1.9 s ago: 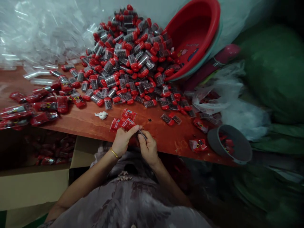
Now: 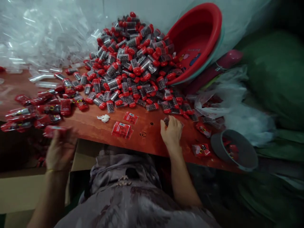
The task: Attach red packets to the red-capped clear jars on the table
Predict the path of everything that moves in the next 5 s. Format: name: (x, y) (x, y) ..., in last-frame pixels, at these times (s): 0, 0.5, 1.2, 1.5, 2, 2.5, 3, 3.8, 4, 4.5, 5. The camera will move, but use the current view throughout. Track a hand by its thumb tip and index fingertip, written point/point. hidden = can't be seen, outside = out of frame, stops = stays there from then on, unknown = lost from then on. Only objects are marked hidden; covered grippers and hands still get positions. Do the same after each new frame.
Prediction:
red-capped clear jar: (167, 121) (155, 124) (156, 124) (156, 124) (155, 125) (163, 127) (163, 127) (159, 125) (161, 129) (161, 130) (153, 147)
red printed packet: (131, 117) (131, 117) (133, 116) (132, 116) (130, 118) (141, 117) (141, 119) (137, 125) (137, 127) (140, 128) (143, 133)
left hand: (58, 132)/(67, 133) (105, 119)/(101, 117) (136, 118)/(130, 116) (132, 117)/(130, 116) (128, 115)/(129, 116) (139, 117)/(140, 118) (145, 125)/(144, 127) (139, 121)/(136, 124) (136, 120)/(136, 125) (136, 122)/(135, 130) (142, 128)/(142, 131)
right hand: (160, 122)/(163, 118) (152, 128)/(157, 120) (153, 128)/(156, 120) (153, 128)/(155, 121) (153, 128)/(155, 121) (151, 125)/(148, 121) (147, 126)/(143, 127) (153, 126)/(155, 122) (157, 137)/(155, 132) (159, 134)/(161, 130) (158, 147)/(153, 145)

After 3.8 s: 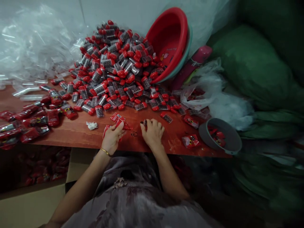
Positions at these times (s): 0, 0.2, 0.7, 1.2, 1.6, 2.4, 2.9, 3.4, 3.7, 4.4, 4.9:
red-capped clear jar: (147, 124) (149, 126) (151, 128) (140, 145) (139, 139) (134, 136) (130, 136) (130, 137) (130, 135) (138, 130) (141, 133)
red printed packet: (124, 125) (125, 128) (127, 128) (130, 133) (127, 130) (122, 127) (122, 127) (123, 127) (123, 126) (137, 128) (141, 133)
left hand: (125, 122)/(124, 125) (123, 121)/(124, 126) (123, 123)/(123, 131) (127, 128)/(129, 131) (131, 133)/(129, 131) (129, 130)/(130, 133) (130, 131)/(132, 132) (132, 131)/(134, 133) (128, 131)/(131, 134) (138, 134)/(141, 132) (140, 138)/(142, 131)
right hand: (143, 125)/(144, 121) (148, 135)/(145, 131) (150, 131)/(151, 127) (145, 145)/(141, 143) (143, 139)/(140, 139) (134, 138)/(133, 138) (130, 137)/(128, 138) unknown

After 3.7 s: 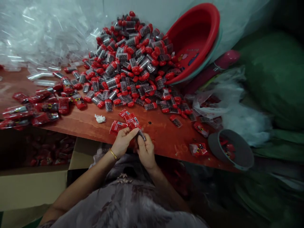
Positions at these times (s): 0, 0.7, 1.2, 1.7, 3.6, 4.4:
red-capped clear jar: (141, 134) (147, 129) (149, 133) (148, 133) hidden hidden
red printed packet: (133, 124) (147, 127) (149, 133) (148, 133) hidden hidden
red-capped clear jar: (176, 121) (176, 121) (176, 121) (176, 121) (153, 118) (154, 119)
left hand: (139, 129)/(140, 132) (147, 134)/(150, 131) (148, 137)/(150, 131) (145, 137)/(149, 131) unknown
right hand: (139, 136)/(137, 138) (153, 133)/(150, 131) (152, 134)/(151, 135) (148, 137)/(147, 128) (150, 123)/(153, 116) (150, 123)/(154, 116)

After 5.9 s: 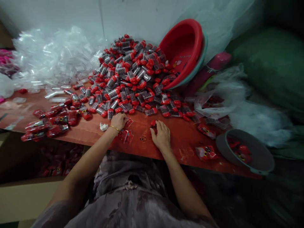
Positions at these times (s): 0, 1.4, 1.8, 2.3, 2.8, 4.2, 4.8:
red-capped clear jar: (154, 125) (158, 125) (154, 125) (159, 137) (151, 147) (145, 140) (138, 138)
red printed packet: (128, 122) (137, 133) (132, 130) (134, 131) (138, 133) (137, 130) (129, 130)
left hand: (127, 119)/(126, 119) (139, 131)/(139, 135) (132, 125)/(132, 130) (133, 127)/(135, 133) (138, 130)/(137, 134) (142, 136)/(142, 141) (138, 133)/(141, 135)
right hand: (152, 128)/(155, 121) (143, 133)/(140, 140) (150, 130)/(151, 124) (160, 139)/(156, 136) (154, 149)/(150, 150) (146, 143)/(142, 142) (140, 143)/(137, 142)

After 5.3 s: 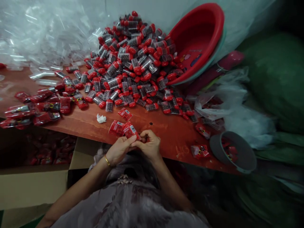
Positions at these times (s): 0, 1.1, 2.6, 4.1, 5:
red-capped clear jar: (152, 107) (149, 127) (154, 125) (154, 135) (149, 138)
red printed packet: (125, 114) (126, 114) (138, 124) (135, 130) (139, 127)
left hand: (137, 137)/(139, 144) (130, 114)/(124, 111) (142, 128)/(140, 129) (132, 124)/(131, 129) (143, 132)/(138, 129)
right hand: (131, 141)/(139, 140) (146, 126)/(148, 121) (144, 127)/(140, 133) (159, 137)/(154, 136) (150, 139)/(147, 137)

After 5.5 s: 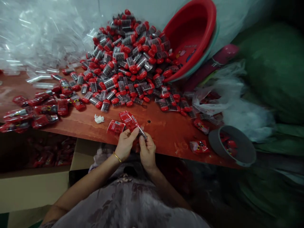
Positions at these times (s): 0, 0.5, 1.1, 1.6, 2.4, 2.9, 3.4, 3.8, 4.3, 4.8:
red-capped clear jar: (142, 133) (140, 132) (138, 134) (142, 133) (103, 130) (31, 168) hidden hidden hidden hidden
red printed packet: (131, 121) (131, 121) (134, 123) (134, 121) (101, 129) (29, 168) hidden hidden hidden hidden
red-capped clear jar: hidden hidden hidden hidden hidden (161, 110) (151, 122) stops
red printed packet: hidden hidden hidden hidden (125, 117) (125, 117) (125, 117) (125, 117) (125, 115) (130, 114)
left hand: (139, 128)/(141, 131) (136, 129)/(138, 132) (145, 133)/(147, 131) (140, 128)/(139, 135) (112, 132)/(113, 133) (44, 151)/(43, 161) (82, 127)/(81, 125) (96, 118)/(96, 118) (125, 117)/(122, 114) (128, 111)/(126, 113)
right hand: (141, 136)/(137, 134) (139, 137)/(134, 138) (138, 139)/(133, 140) (140, 137)/(137, 140) (140, 116)/(145, 111) (154, 114)/(156, 109) (151, 120)/(151, 117) stops

